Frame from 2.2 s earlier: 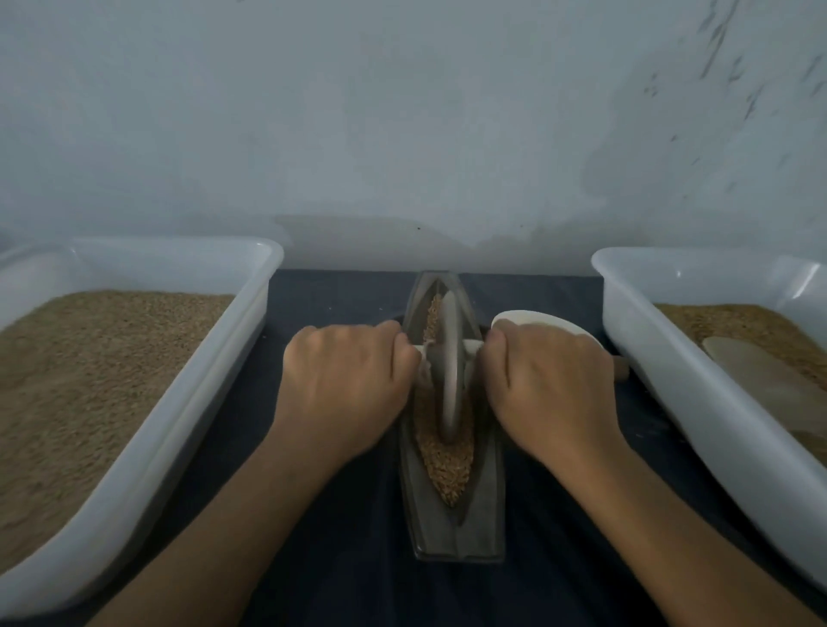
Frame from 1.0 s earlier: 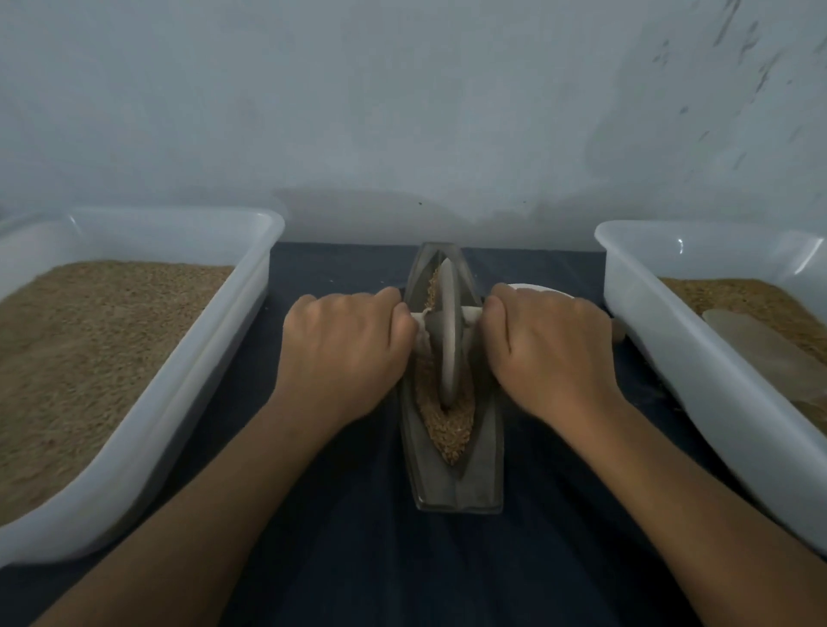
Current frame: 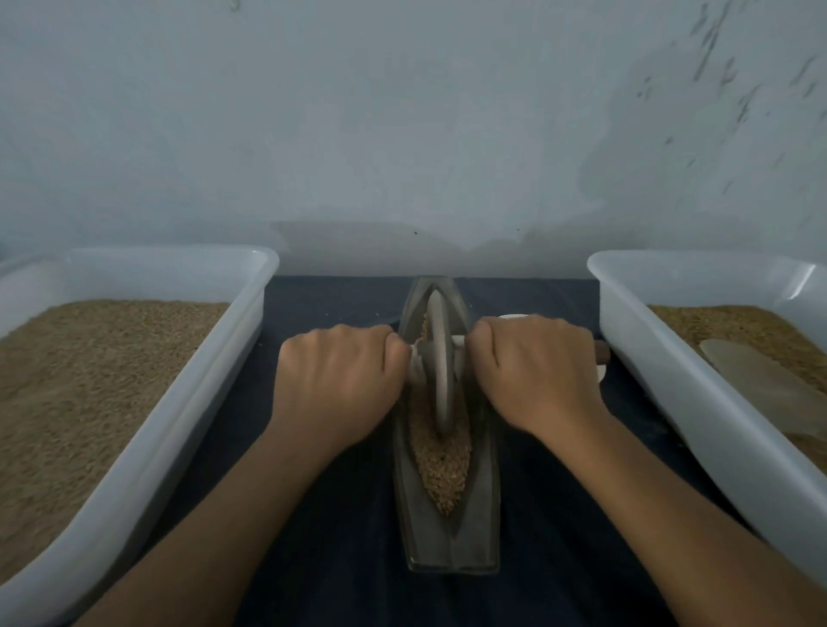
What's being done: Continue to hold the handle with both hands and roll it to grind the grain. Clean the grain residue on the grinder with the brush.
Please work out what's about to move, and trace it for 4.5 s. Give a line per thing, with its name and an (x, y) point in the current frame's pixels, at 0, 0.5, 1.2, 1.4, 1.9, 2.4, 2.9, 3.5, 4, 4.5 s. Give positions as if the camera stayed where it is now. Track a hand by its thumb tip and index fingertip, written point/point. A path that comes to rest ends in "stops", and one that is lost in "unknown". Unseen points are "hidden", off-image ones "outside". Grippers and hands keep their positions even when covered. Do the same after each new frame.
metal grinding wheel with wrapped wooden handle: (442, 359) (444, 349) (440, 360) (434, 351) (371, 303) (374, 306) (373, 313) (375, 316) (375, 320) (376, 323)
orange-handled brush: hidden hidden (555, 382) (552, 373) (515, 279) (467, 315) (469, 307) (469, 321) stops
left hand: (377, 352)/(366, 373) (390, 327)/(373, 357) (390, 324)/(356, 381) (382, 319)/(355, 381) (309, 287)/(325, 363) (314, 288)/(328, 361) (312, 294)/(326, 364) (312, 302)/(324, 367) (311, 307)/(326, 370) (311, 310)/(328, 371)
right hand: (487, 317)/(500, 363) (488, 315)/(500, 362) (560, 392)/(579, 411) (535, 400)/(569, 387) (525, 289)/(520, 299) (475, 316)/(473, 326) (480, 297)/(479, 307) (474, 307)/(477, 323) (474, 292)/(484, 319) (474, 300)/(485, 329)

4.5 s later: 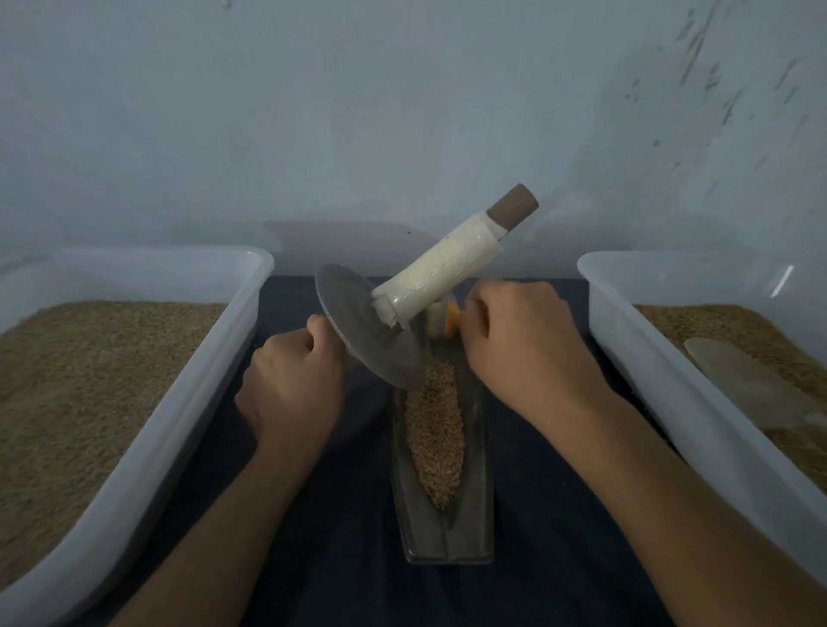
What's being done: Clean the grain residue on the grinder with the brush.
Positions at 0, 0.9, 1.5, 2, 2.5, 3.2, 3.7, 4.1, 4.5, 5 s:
orange-handled brush: (460, 319) (504, 365) (500, 364) (488, 367) (469, 350) (486, 374) (479, 387) (469, 410) (508, 413) (561, 311)
left hand: (307, 312)/(325, 372) (306, 317)/(319, 371) (310, 320)/(326, 371) (310, 320)/(327, 369) (312, 320)/(320, 373) (304, 319)/(323, 368) (298, 323)/(320, 368) stops
right hand: (469, 302)/(479, 330) (546, 228)/(549, 294) (540, 231)/(543, 298) (522, 231)/(528, 303) (503, 224)/(512, 293) (518, 252)/(529, 317) (531, 268)/(535, 335) (518, 290)/(527, 357) (585, 302)/(573, 367) (616, 260)/(597, 283)

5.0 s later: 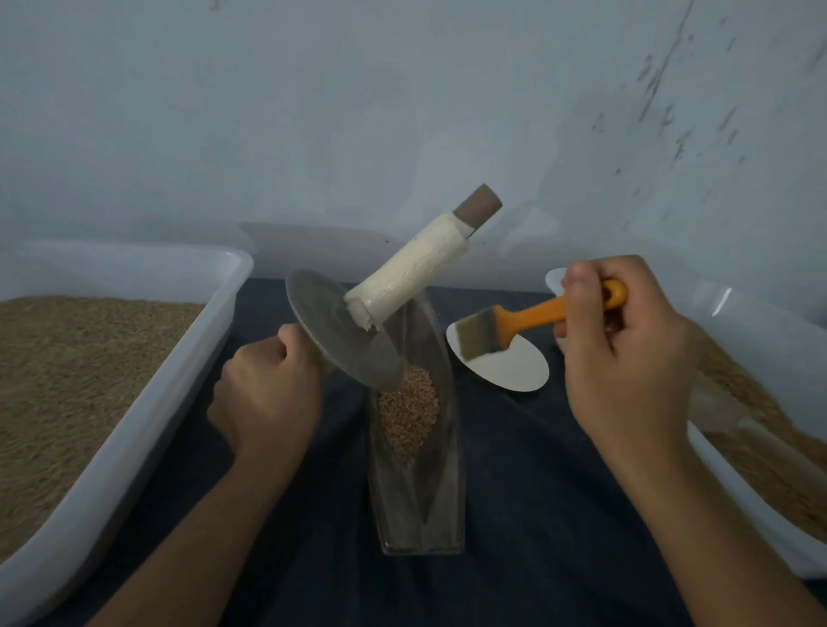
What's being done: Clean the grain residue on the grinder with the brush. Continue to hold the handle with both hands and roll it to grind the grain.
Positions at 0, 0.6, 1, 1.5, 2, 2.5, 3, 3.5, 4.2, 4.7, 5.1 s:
metal grinding wheel with wrapped wooden handle: (345, 327) (357, 334) (378, 347) (411, 361) (420, 393) (406, 347) (414, 361) (415, 356) (414, 333) (414, 379) (409, 330)
orange-handled brush: (532, 317) (490, 362) (491, 369) stops
left hand: (279, 325)/(297, 381) (293, 327)/(307, 387) (311, 321)/(318, 385) (352, 316)/(334, 378) (364, 355)/(349, 395) (347, 332)/(346, 346) (358, 341)/(346, 353) (350, 348)/(349, 357) (379, 303)/(352, 322) (348, 350)/(339, 388) (372, 311)/(352, 318)
right hand: (580, 274)/(563, 295) (476, 404)/(476, 375) (556, 322)/(536, 328) (464, 309)/(486, 358) (484, 350)/(490, 397) (459, 310)/(476, 344) (470, 319)/(483, 359) (466, 322)/(478, 357) (458, 311)/(466, 330) (474, 342)/(481, 393) (450, 297)/(465, 327)

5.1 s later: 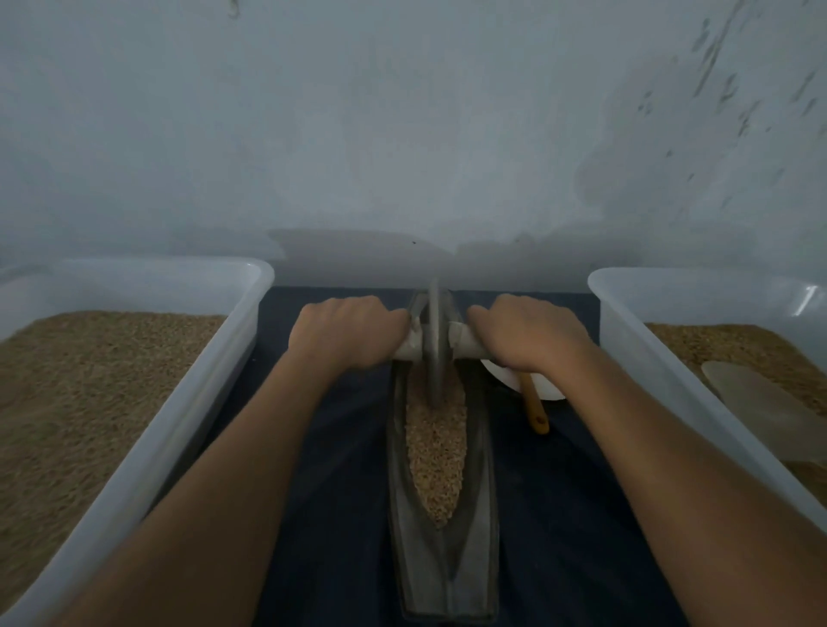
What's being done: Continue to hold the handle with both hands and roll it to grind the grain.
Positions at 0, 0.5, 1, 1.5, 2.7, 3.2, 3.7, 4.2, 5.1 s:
metal grinding wheel with wrapped wooden handle: (435, 341) (440, 380) (440, 347) (439, 362) (434, 331) (441, 393) (434, 335) (446, 407) (449, 405)
left hand: (395, 323)/(375, 329) (375, 353)/(362, 374) (387, 318)/(373, 332) (382, 331)/(370, 352) (396, 320)/(372, 322) (366, 364)/(354, 405) (394, 320)/(375, 327) (382, 366)/(362, 415) (384, 365)/(368, 406)
right hand: (480, 304)/(497, 337) (500, 333)/(514, 383) (486, 311)/(501, 342) (495, 320)/(513, 364) (484, 319)/(490, 325) (511, 352)/(523, 411) (478, 307)/(497, 332) (518, 364)/(526, 417) (519, 371)/(525, 422)

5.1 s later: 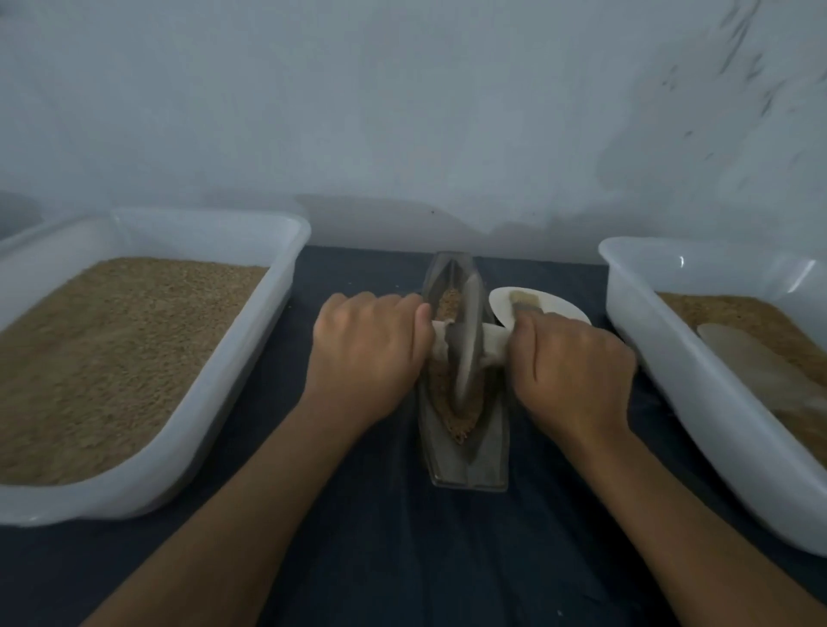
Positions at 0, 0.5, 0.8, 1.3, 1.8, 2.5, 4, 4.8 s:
metal grinding wheel with wrapped wooden handle: (468, 341) (453, 293) (462, 323) (451, 303) (467, 338) (444, 290) (459, 327) (465, 345)
left hand: (412, 304)/(397, 340) (410, 266)/(397, 281) (395, 299)/(391, 336) (408, 280)/(391, 289) (403, 311)/(392, 344) (402, 272)/(382, 285) (405, 305)/(390, 335) (413, 313)/(398, 350)
right hand: (530, 314)/(532, 360) (490, 259)/(511, 291) (518, 296)/(528, 345) (504, 267)/(521, 307) (530, 312)/(536, 357) (488, 251)/(510, 286) (521, 290)/(529, 342) (530, 315)/(535, 362)

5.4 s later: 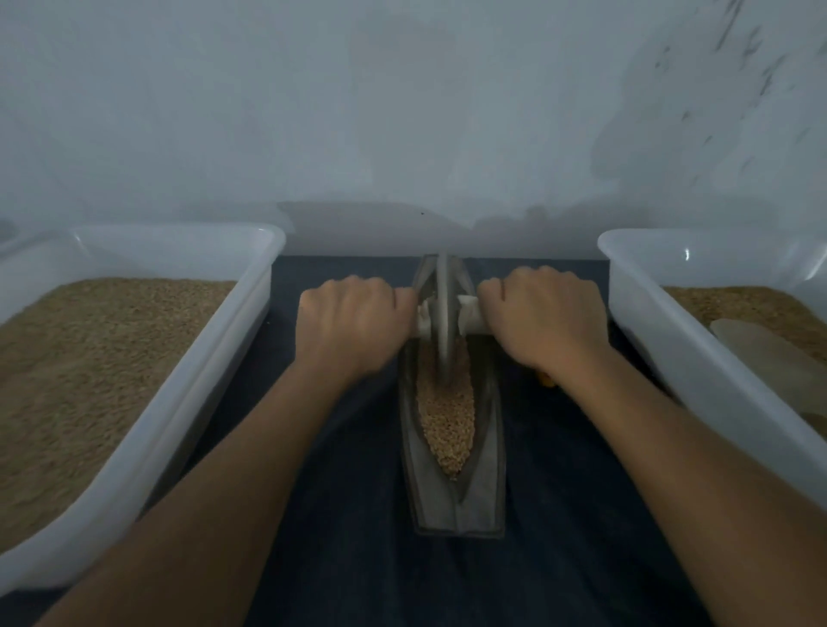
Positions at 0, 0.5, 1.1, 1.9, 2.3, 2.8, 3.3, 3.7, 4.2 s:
metal grinding wheel with wrapped wooden handle: (445, 317) (449, 330) (452, 343) (446, 319) (450, 358) (439, 292) (456, 363) (448, 292) (455, 360)
left hand: (394, 298)/(381, 308) (386, 318)/(372, 339) (387, 317)/(376, 347) (380, 308)/(374, 326) (388, 327)/(377, 369) (398, 266)/(374, 290) (391, 330)/(380, 371) (408, 264)/(389, 274) (390, 328)/(378, 367)
right hand: (497, 272)/(520, 310) (506, 287)/(524, 338) (517, 304)/(528, 362) (506, 280)/(524, 329) (521, 322)/(525, 361) (489, 251)/(509, 290) (525, 336)/(525, 364) (490, 260)/(510, 291) (522, 323)/(528, 363)

